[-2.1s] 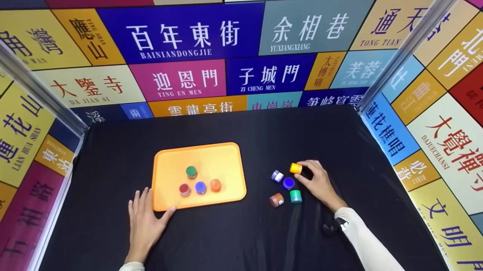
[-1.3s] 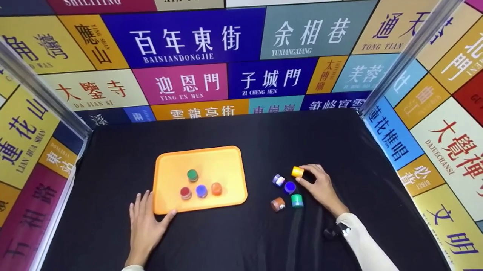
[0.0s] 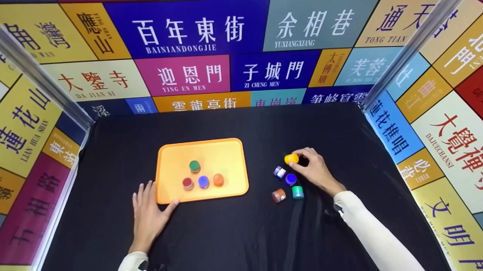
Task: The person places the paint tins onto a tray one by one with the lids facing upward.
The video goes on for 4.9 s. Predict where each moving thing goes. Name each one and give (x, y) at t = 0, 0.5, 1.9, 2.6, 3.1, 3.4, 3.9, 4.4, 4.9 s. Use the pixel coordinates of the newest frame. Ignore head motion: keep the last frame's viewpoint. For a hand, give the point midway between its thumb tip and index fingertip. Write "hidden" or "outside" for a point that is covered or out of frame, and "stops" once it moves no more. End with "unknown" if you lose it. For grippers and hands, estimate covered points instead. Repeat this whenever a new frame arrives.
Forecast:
yellow paint tin: (291, 159) (274, 159) (238, 163) (219, 163) (211, 164) stops
right hand: (295, 157) (277, 156) (241, 160) (222, 160) (215, 162) (214, 162) (218, 160) (234, 157) (250, 160)

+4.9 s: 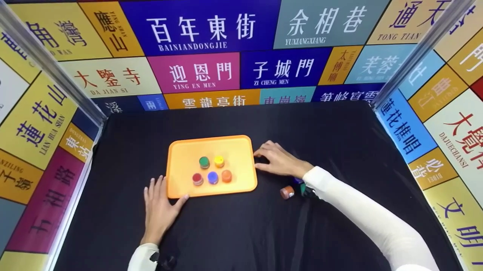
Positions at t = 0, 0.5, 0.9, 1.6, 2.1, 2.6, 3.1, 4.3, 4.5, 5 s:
purple paint tin: hidden hidden (288, 168) (288, 168) (288, 170) (287, 171) (287, 170) (270, 165) (266, 165) (257, 166)
right hand: (259, 157) (272, 159) (281, 162) (290, 165) (290, 167) (289, 168) (287, 168) (273, 164) (268, 164) (259, 165)

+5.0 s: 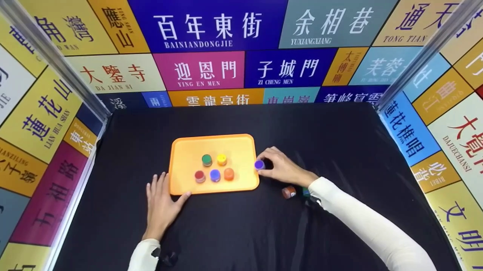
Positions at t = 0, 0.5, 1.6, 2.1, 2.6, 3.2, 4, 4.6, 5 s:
purple paint tin: (260, 165) (251, 169) (247, 172) stops
right hand: (262, 164) (253, 167) (250, 170) (257, 168) (269, 166) (292, 164) (310, 171) (306, 174) (305, 175)

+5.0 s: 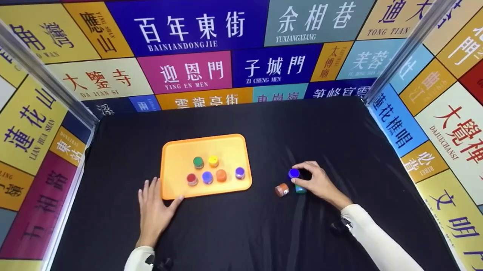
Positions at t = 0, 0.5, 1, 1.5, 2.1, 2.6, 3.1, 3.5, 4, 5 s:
dark blue paint tin: (294, 174) (293, 172) (289, 167) (279, 163) (263, 159) (252, 158) (240, 157) (232, 159) (226, 160) (226, 162)
right hand: (297, 172) (296, 169) (292, 165) (281, 160) (266, 157) (254, 155) (242, 155) (235, 157) (229, 158) (244, 152)

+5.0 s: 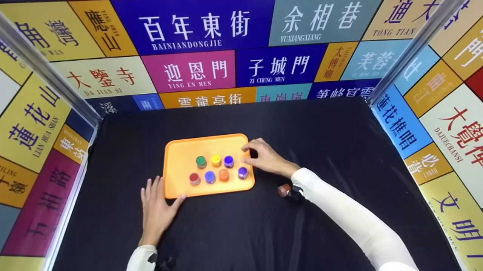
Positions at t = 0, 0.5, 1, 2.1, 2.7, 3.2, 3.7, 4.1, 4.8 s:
brown paint tin: (284, 190) (284, 190) (284, 190) (284, 190) (284, 190) (284, 190) (285, 190) (282, 182) (272, 171)
right hand: (247, 152) (258, 153) (274, 157) (288, 181) (286, 187) (286, 188) (286, 187) (283, 181) (274, 170)

